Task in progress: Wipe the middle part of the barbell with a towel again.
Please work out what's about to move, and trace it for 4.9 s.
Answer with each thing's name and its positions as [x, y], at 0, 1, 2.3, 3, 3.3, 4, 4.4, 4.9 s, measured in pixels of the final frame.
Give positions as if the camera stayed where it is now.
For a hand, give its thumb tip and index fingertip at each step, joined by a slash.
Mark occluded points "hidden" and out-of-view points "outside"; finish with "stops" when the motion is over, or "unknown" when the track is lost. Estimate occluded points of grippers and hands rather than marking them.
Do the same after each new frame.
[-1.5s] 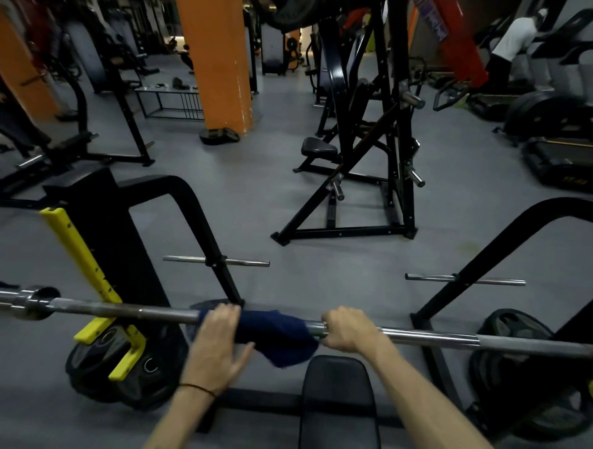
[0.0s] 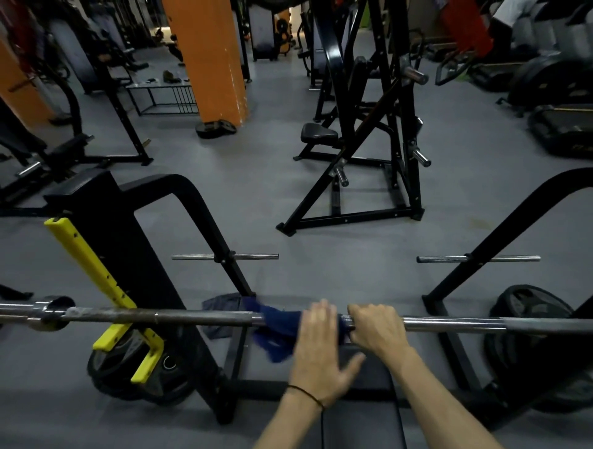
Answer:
dark blue towel: [292, 330] [237, 327] [314, 335] [292, 324] [231, 332] [259, 331] [250, 326] [274, 326]
left hand: [359, 349]/[329, 307] [293, 337]/[257, 305] [369, 357]/[340, 311] [308, 353]/[290, 312] [279, 350]/[247, 310] [305, 365]/[294, 314] [250, 353]/[235, 312] [272, 344]/[257, 306]
right hand: [354, 325]/[359, 318] [359, 354]/[361, 334] [359, 335]/[364, 337] [348, 337]/[338, 324] [332, 339]/[336, 324] [334, 336]/[337, 323] [332, 342]/[336, 324] [337, 336]/[337, 323]

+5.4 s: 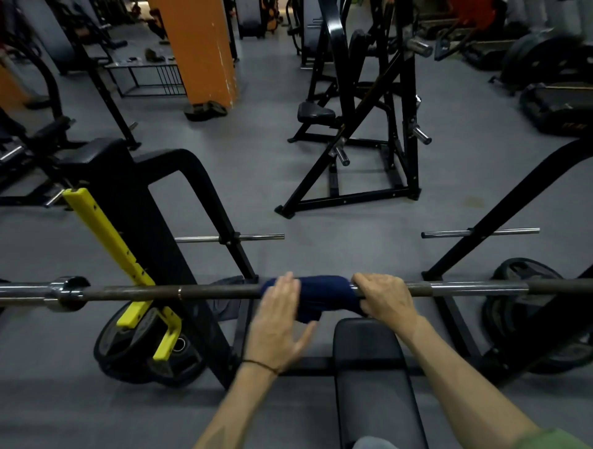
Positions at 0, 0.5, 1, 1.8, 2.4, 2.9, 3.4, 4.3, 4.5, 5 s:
dark blue towel: [310, 294] [325, 300] [323, 304] [297, 293] [276, 294] [275, 296] [239, 300] [220, 295] [207, 299] [214, 299]
left hand: [311, 319]/[291, 280] [332, 321]/[316, 278] [358, 325]/[341, 281] [295, 319]/[276, 281] [275, 317]/[256, 278] [290, 328]/[279, 284] [291, 329]/[272, 282] [218, 317]/[205, 280] [263, 313]/[241, 275] [232, 318]/[208, 281]
right hand: [363, 301]/[363, 290] [370, 301]/[364, 290] [368, 293]/[365, 289] [360, 302]/[362, 300] [339, 309]/[334, 290] [328, 314]/[326, 290] [331, 309]/[326, 290] [313, 316]/[319, 291] [313, 315]/[319, 290] [289, 308]/[293, 289]

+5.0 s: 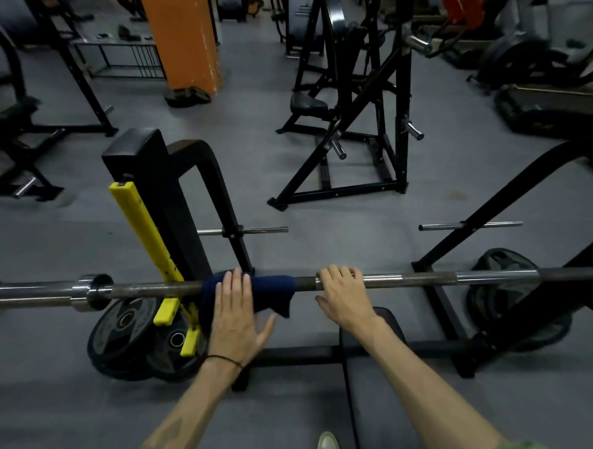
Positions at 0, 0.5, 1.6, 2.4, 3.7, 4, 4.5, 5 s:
dark blue towel: [250, 293] [242, 294] [276, 287] [235, 295] [288, 293] [230, 292] [232, 288] [253, 288]
left hand: [269, 312]/[242, 276] [256, 314]/[233, 278] [252, 323]/[249, 284] [279, 325]/[275, 279] [305, 329]/[311, 280] [246, 315]/[229, 278] [233, 320]/[219, 281] [239, 326]/[234, 281]
right hand: [320, 300]/[324, 282] [319, 295]/[330, 284] [334, 297]/[334, 285] [326, 289]/[330, 283] [338, 296]/[328, 273] [331, 296]/[333, 283] [325, 295]/[324, 283] [328, 299]/[322, 285]

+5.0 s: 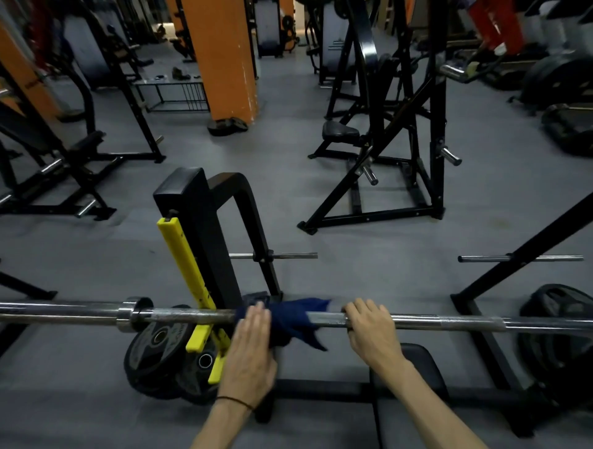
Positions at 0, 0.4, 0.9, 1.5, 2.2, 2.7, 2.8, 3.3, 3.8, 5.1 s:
dark blue towel: [281, 320] [307, 328] [300, 330] [303, 326] [285, 327] [282, 328] [291, 329] [280, 329] [267, 326] [281, 328]
left hand: [266, 359]/[262, 312] [326, 367]/[329, 316] [341, 369]/[338, 315] [348, 368]/[340, 313] [291, 357]/[289, 310] [308, 362]/[306, 309] [279, 363]/[282, 308] [306, 360]/[297, 310] [311, 363]/[301, 310] [273, 367]/[272, 317]
right hand: [358, 337]/[351, 322] [364, 330]/[352, 322] [360, 330]/[350, 321] [361, 335]/[356, 326] [341, 327]/[343, 313] [350, 343]/[349, 326] [351, 344]/[351, 327] [348, 339]/[347, 327] [316, 326]/[313, 309] [324, 340]/[318, 323]

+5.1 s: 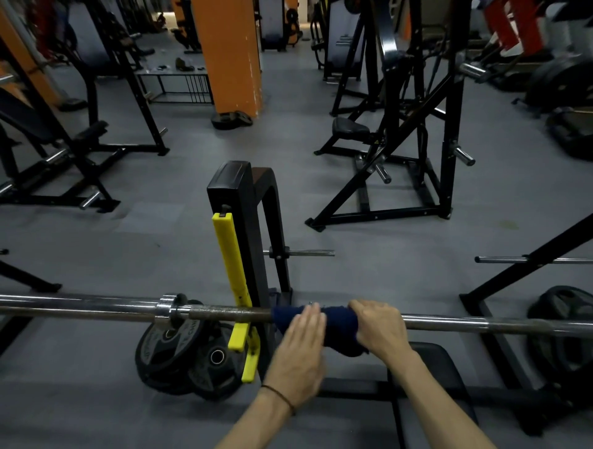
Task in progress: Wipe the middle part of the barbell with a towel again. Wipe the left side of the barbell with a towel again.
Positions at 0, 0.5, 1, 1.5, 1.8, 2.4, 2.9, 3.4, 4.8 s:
dark blue towel: [322, 327] [316, 329] [302, 329] [278, 326] [284, 326] [285, 322] [286, 322] [254, 322] [196, 319]
left hand: [316, 366]/[314, 316] [328, 368]/[327, 314] [347, 364]/[338, 308] [305, 356]/[287, 306] [300, 353]/[302, 307] [213, 333]/[202, 298] [215, 321]/[204, 291] [182, 315]/[177, 285] [131, 313]/[136, 285]
right hand: [363, 340]/[358, 323] [359, 336]/[359, 323] [354, 333]/[355, 322] [336, 332]/[337, 319] [333, 334]/[323, 310] [258, 326]/[274, 300] [263, 318]/[270, 299] [204, 310]/[212, 299] [199, 319]/[211, 292]

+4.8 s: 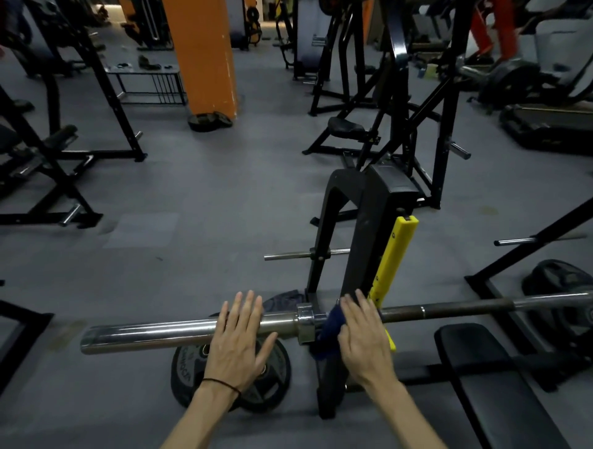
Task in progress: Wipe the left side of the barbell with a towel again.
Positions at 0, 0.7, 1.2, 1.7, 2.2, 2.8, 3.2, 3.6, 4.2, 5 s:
dark blue towel: [337, 327] [341, 327] [351, 330] [347, 326] [347, 325] [346, 325] [340, 326] [300, 334] [298, 328] [263, 324]
left hand: [275, 330]/[257, 301] [271, 337]/[255, 303] [271, 342]/[254, 305] [247, 354]/[253, 326] [258, 353]/[245, 314] [230, 355]/[222, 314] [237, 348]/[222, 309] [236, 342]/[223, 307] [231, 332]/[226, 308] [222, 325]/[217, 303]
right hand: [344, 326]/[342, 298] [336, 329]/[346, 303] [305, 337]/[327, 307] [343, 338]/[353, 305] [330, 365]/[324, 312] [332, 356]/[328, 309] [348, 319]/[336, 300] [259, 357]/[253, 321] [251, 330]/[260, 304] [231, 347]/[234, 319]

